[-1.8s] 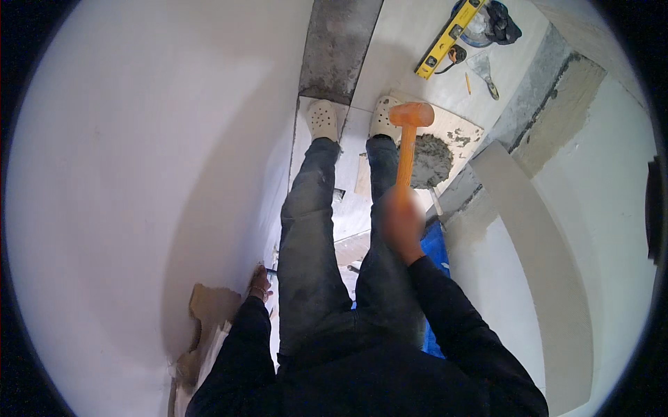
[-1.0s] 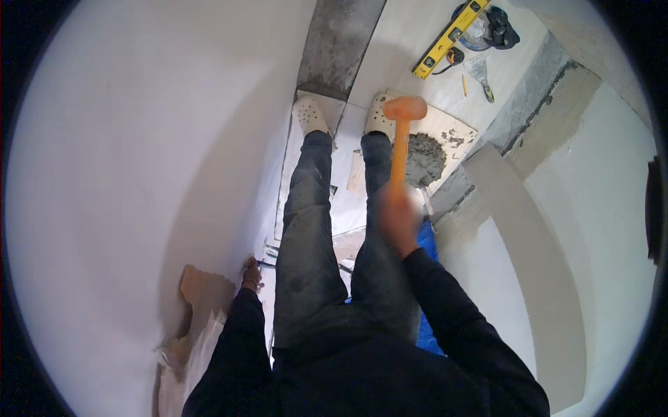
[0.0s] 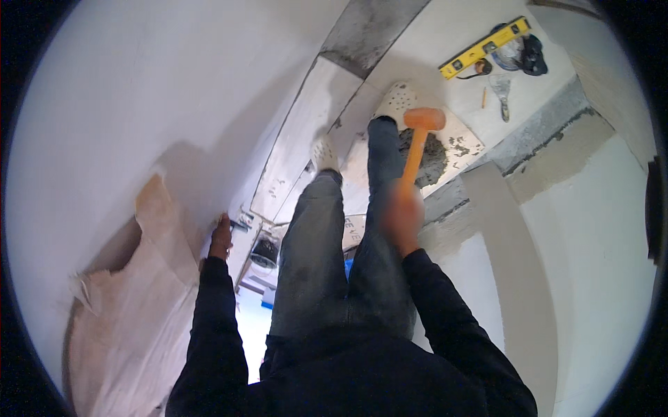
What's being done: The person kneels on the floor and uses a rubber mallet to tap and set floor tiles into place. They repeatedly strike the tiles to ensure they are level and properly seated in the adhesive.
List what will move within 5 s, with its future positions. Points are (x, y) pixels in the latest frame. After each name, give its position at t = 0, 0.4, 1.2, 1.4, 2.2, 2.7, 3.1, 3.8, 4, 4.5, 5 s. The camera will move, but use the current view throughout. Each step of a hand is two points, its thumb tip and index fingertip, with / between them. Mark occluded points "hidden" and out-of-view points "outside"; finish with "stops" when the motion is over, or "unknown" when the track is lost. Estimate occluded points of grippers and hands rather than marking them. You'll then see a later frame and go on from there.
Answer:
orange rubber mallet: (419, 141) (399, 159) (346, 260) (338, 252) (300, 162) (292, 147) (299, 137) (307, 118) (304, 125) (299, 142) (300, 145)
left hand: (226, 213)/(227, 220) (230, 203)/(230, 208) (310, 305)/(306, 299) (319, 310)/(316, 306) (283, 194)/(278, 190) (275, 173)/(264, 175) (273, 173)/(263, 174) (274, 173)/(264, 175) (277, 172)/(263, 175) (289, 166)/(275, 164) (288, 167)/(275, 165)
right hand: (395, 188)/(395, 195) (380, 203)/(382, 208) (353, 293)/(363, 290) (359, 285)/(373, 278) (315, 171)/(318, 172) (310, 158)/(314, 158) (318, 149)/(320, 150) (328, 134)/(330, 135) (324, 139)/(325, 141) (317, 151)/(321, 154) (319, 159)/(325, 159)

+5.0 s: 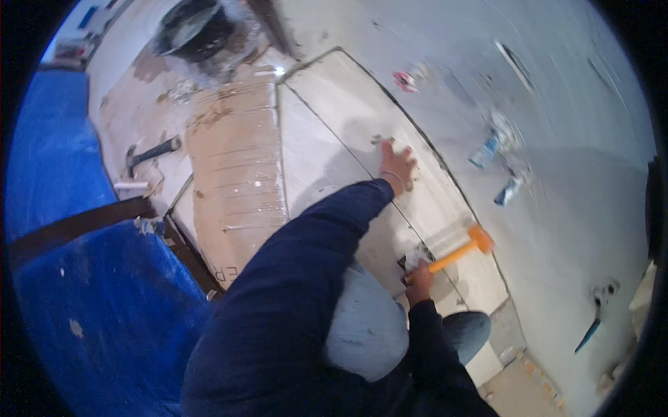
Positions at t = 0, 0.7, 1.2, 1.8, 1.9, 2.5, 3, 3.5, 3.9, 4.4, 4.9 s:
orange rubber mallet: (462, 250) (443, 221) (422, 226) (432, 228) (439, 218) (464, 234) (439, 240) (441, 242) (436, 254) (451, 256) (450, 245)
left hand: (412, 185)/(416, 158) (388, 192)/(397, 158) (386, 191)/(397, 157) unknown
right hand: (423, 257)/(419, 264) (416, 260)/(417, 269) (409, 262)/(413, 266) (415, 263)/(420, 268) (418, 260)/(422, 264) (468, 285)/(474, 283) (436, 275)/(434, 275) (433, 280)/(437, 279) (427, 283)/(431, 282) (437, 281)/(443, 279) (436, 281)/(438, 283)

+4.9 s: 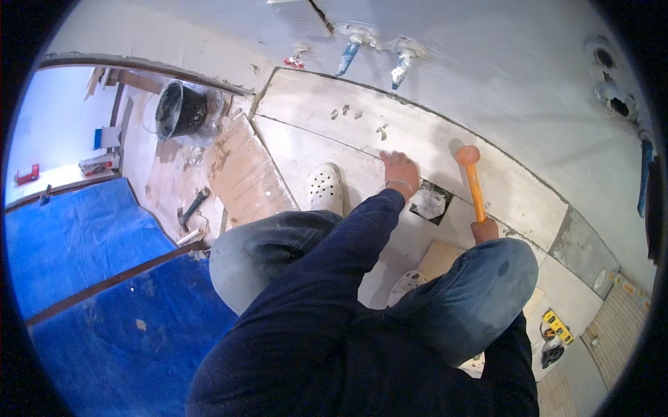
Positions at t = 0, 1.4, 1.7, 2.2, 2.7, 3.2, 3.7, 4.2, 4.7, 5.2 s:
orange rubber mallet: (472, 177) (531, 237) (552, 238) (526, 220) (518, 211) (504, 221) (482, 201) (483, 202) (496, 185) (488, 180)
left hand: (412, 175)/(411, 157) (417, 173)/(428, 131) (410, 170)/(423, 128) (417, 175)/(431, 132) stops
right hand: (474, 222)/(479, 223) (502, 246)/(497, 252) (519, 241)/(513, 247) (499, 244)/(495, 251) (491, 242)/(490, 248) (479, 245)/(480, 246) (475, 243)/(481, 242) (488, 245)/(488, 249) (522, 229)/(530, 233) (522, 208)/(529, 207)

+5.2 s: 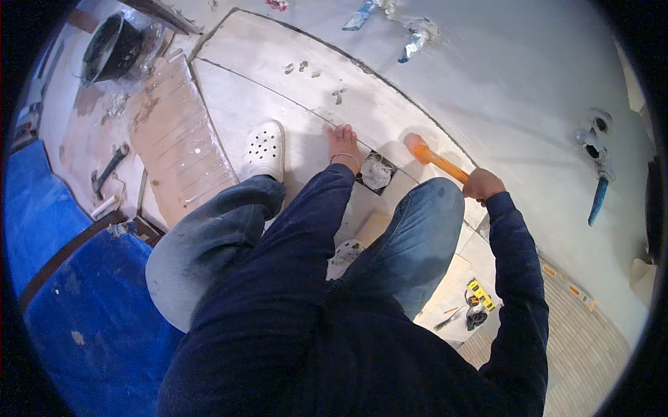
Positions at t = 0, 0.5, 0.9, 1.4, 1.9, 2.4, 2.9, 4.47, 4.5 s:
orange rubber mallet: (438, 162) (428, 152) (430, 154) (434, 155) (434, 157) (421, 155) (345, 72) (379, 108) (388, 110)
left hand: (354, 151)/(351, 132) (350, 157)/(345, 136) (368, 161)/(360, 140) (371, 145)/(366, 138) (286, 102)/(288, 87) (285, 47)/(270, 30) (290, 55)/(267, 32) (352, 105)/(349, 71) (356, 112)/(354, 77)
right hand: (468, 192)/(474, 192) (458, 166)/(461, 164) (462, 173)/(463, 167) (465, 173)/(468, 167) (465, 177)/(469, 175) (444, 187)/(458, 183) (356, 106)/(362, 127) (376, 137)/(373, 163) (379, 138)/(375, 163)

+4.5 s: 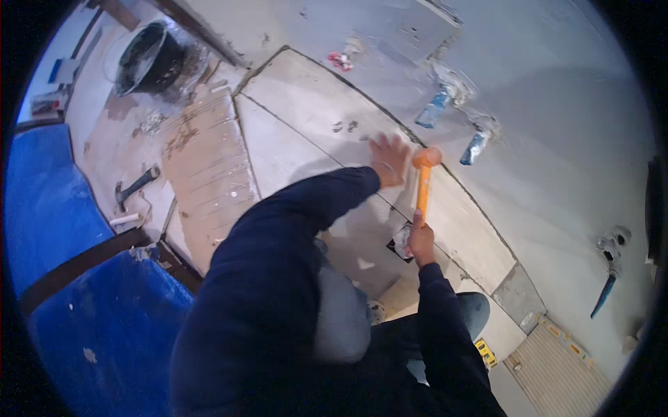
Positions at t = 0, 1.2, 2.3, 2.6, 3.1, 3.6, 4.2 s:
orange rubber mallet: (424, 178) (436, 217) (433, 203) (430, 201) (429, 202) (455, 207) (459, 208)
left hand: (392, 176)/(394, 139) (374, 194)/(393, 148) (338, 159)/(318, 127) (351, 164)/(322, 126) (353, 166)/(324, 127) (355, 168)/(323, 129) (346, 150)/(321, 127)
right hand: (413, 207)/(405, 230) (426, 244)/(416, 255) (453, 224)/(471, 251) (451, 220)/(474, 245) (448, 218)/(472, 248) (480, 227)/(489, 229) (480, 219)/(493, 226)

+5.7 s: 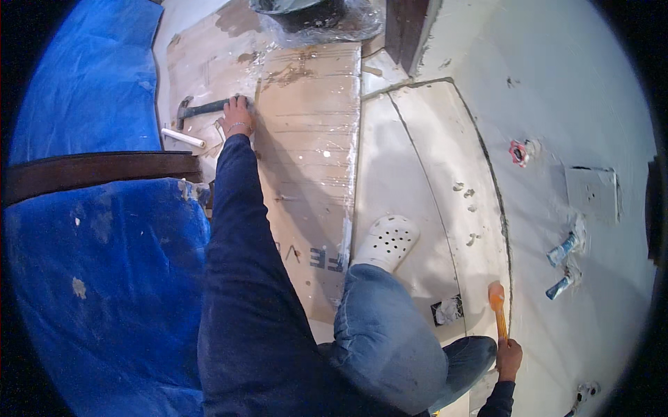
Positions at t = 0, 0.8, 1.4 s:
dark-handled claw hammer: (209, 107) (184, 124) (187, 125)
left hand: (247, 111)/(243, 100) (219, 126)/(220, 116) (259, 189)/(247, 198)

